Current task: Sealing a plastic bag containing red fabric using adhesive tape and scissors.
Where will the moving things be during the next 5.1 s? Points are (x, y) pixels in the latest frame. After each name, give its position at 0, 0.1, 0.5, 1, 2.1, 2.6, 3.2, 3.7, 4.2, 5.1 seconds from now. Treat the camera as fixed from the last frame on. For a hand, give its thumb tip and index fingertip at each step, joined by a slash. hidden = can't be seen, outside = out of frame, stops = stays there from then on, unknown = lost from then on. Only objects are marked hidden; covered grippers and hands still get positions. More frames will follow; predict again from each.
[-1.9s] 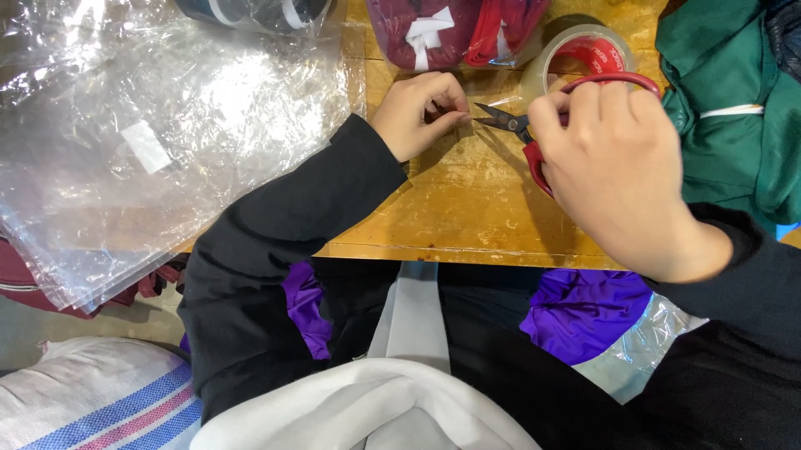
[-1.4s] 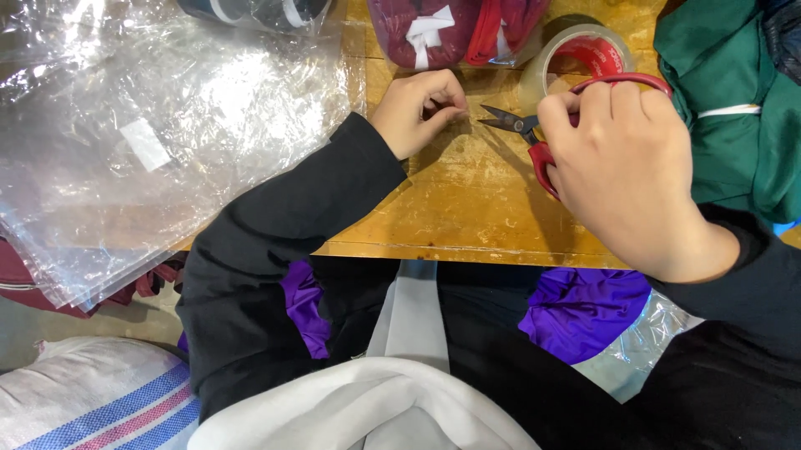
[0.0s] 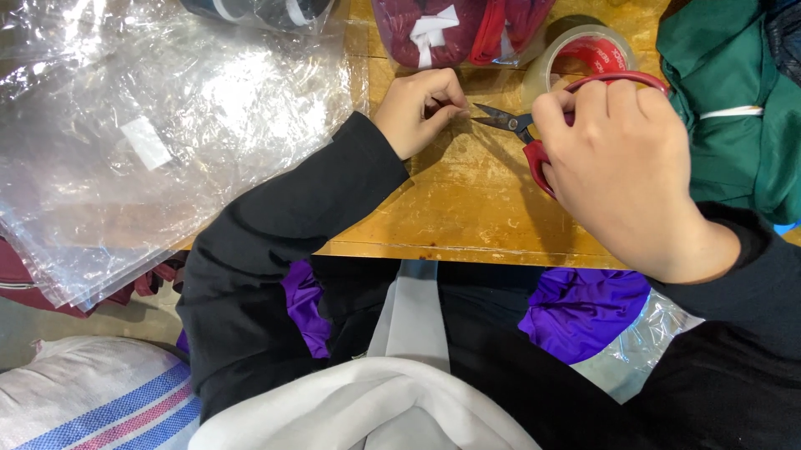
red-handled scissors: (531, 126) (526, 126) (509, 121) (504, 123) (500, 186) stops
left hand: (459, 105)/(457, 111) (462, 106)/(458, 112) (466, 109)/(460, 113) (463, 108)/(463, 110) (488, 137)/(482, 114) (487, 130)/(488, 96) (567, 120)/(560, 73) (567, 120)/(559, 82) (561, 121)/(566, 44) (545, 53)/(569, 26)
right hand: (575, 122)/(578, 111) (575, 112)/(572, 110) (554, 109)/(555, 109) (564, 109)/(558, 119) (483, 130)/(498, 121) (610, 40)/(628, 48) (577, 67)/(630, 38) (691, 18)/(721, 33) (726, 27)/(663, 29) unknown

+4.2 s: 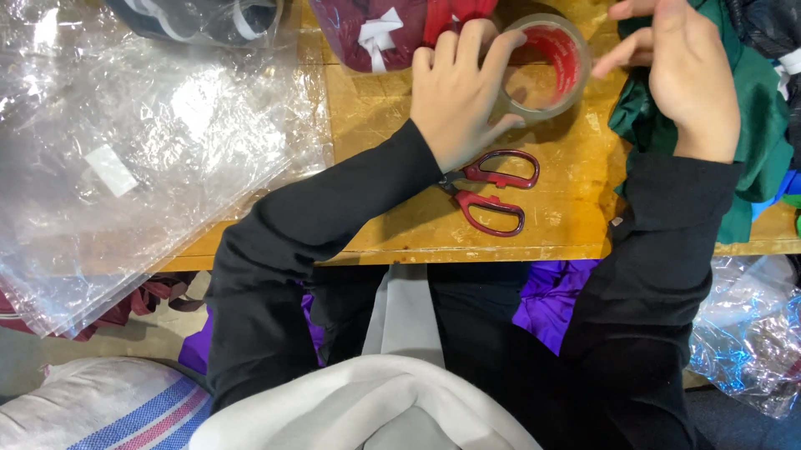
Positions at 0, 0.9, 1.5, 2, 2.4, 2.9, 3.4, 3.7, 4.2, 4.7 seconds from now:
left hand: (521, 115)/(510, 39) (493, 49)/(513, 20) (480, 51)/(484, 37) (490, 60)/(512, 33) (498, 80)/(517, 55) (488, 94)/(518, 59) (482, 87)/(501, 82) (485, 100)/(499, 83) (492, 101)/(506, 47) (490, 152)/(476, 132)

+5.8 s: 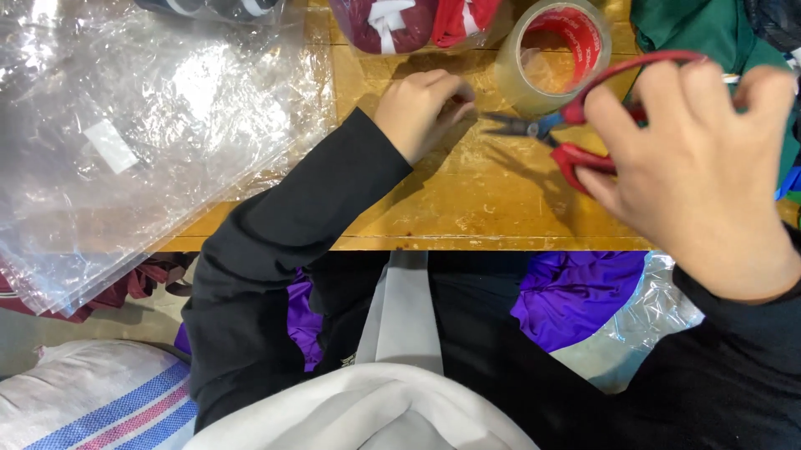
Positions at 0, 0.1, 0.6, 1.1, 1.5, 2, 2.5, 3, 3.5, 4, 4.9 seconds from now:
red-handled scissors: (566, 130) (566, 118) (662, 91) (634, 79) (640, 75) (656, 73) (614, 93) (547, 88) (468, 88) (449, 91) (443, 91)
clear tape roll with red core: (554, 56) (554, 56) (554, 56) (550, 56) (551, 56) (572, 58) (564, 39) stops
left hand: (470, 103)/(464, 100) (467, 101)/(462, 98) (474, 106)/(470, 103) (471, 109)/(466, 109) (461, 113)/(449, 116) (426, 105)/(414, 115) (432, 100)/(421, 105) (426, 96)/(428, 98) stops
right hand: (571, 133)/(613, 102) (581, 115)/(613, 87) (633, 104)/(682, 76) (536, 118)/(592, 14) (538, 110)/(595, 23) (571, 110)/(634, 53) (638, 103)/(648, 76) (578, 99)/(607, 64) (511, 43)/(509, 52) (487, 48)/(490, 56) (475, 51)/(482, 61)

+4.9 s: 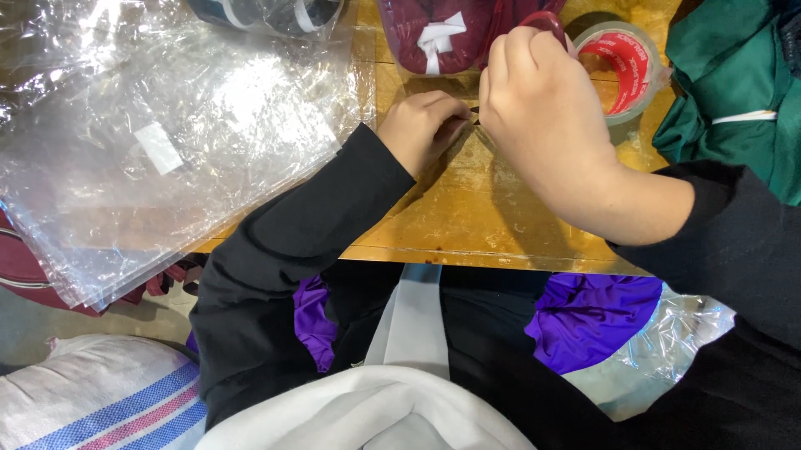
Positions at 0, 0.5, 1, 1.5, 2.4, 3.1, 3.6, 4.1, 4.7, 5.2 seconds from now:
red-handled scissors: (482, 112) (481, 114) (481, 114) (533, 27) (520, 117) (487, 120) (519, 34) (513, 135) (550, 155) (520, 131)
right hand: (520, 78)/(525, 87) (521, 78)/(529, 86) (519, 79)/(526, 84) (522, 74)/(533, 90) (566, 96)/(568, 88) (524, 93)/(532, 91) (507, 84)/(525, 102) (554, 116)/(553, 132) (572, 162)/(596, 156) (565, 109)/(558, 132)

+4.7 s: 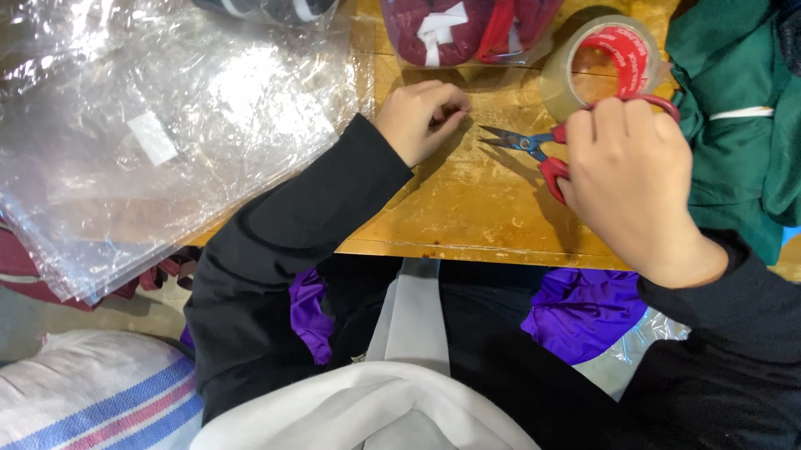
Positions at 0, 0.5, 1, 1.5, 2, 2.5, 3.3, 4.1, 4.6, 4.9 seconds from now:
red-handled scissors: (549, 149) (520, 124) (488, 122) (486, 121) (482, 123) (490, 124) (537, 170) stops
clear tape roll with red core: (601, 69) (601, 69) (601, 69) (601, 69) (601, 69) (601, 69) (601, 69) (622, 72) (622, 61) (618, 65)
left hand: (463, 114)/(463, 112) (463, 122)/(466, 117) (463, 122)/(465, 118) (463, 123)/(465, 120) (462, 122)/(464, 119) (462, 118)/(463, 114) (479, 121)/(473, 89) (571, 91)/(592, 47) (578, 121)/(640, 16) (580, 75)/outside
right hand: (571, 156)/(596, 150) (565, 102)/(558, 125) (528, 99)/(536, 113) (526, 93)/(536, 102) (522, 97)/(536, 107) (537, 102)/(539, 119) (547, 188)/(577, 155) (690, 35)/(723, 21) (662, 41)/(739, 1) (740, 29)/(756, 6)

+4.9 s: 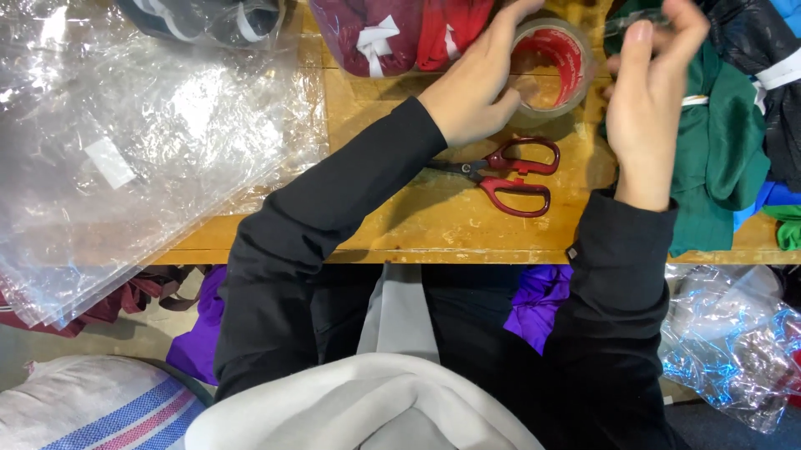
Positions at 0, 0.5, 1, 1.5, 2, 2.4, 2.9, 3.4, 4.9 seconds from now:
red-handled scissors: (489, 171) (489, 171) (489, 171) (489, 171) (489, 171) (489, 171) (489, 171) (489, 171) (489, 148)
clear tape roll with red core: (544, 67) (535, 58) (544, 58) (543, 56) (542, 56) (544, 56) (540, 61) (531, 45) (531, 45)
left hand: (517, 79)/(543, 2) (497, 76)/(510, 1) (514, 92)/(541, 38) (522, 95)/(547, 44) (524, 100)/(550, 43) (519, 99)/(547, 38) (513, 94)/(548, 35) (501, 116)/(498, 86) (442, 115)/(443, 117)
right hand: (645, 28)/(659, 5) (639, 12)/outside (536, 57)/(611, 1) (540, 61)/(615, 4) (544, 64)/(613, 9) (542, 73)/(611, 11) (639, 70)/(694, 10) (542, 185)/(551, 135) (541, 125)/(550, 97)

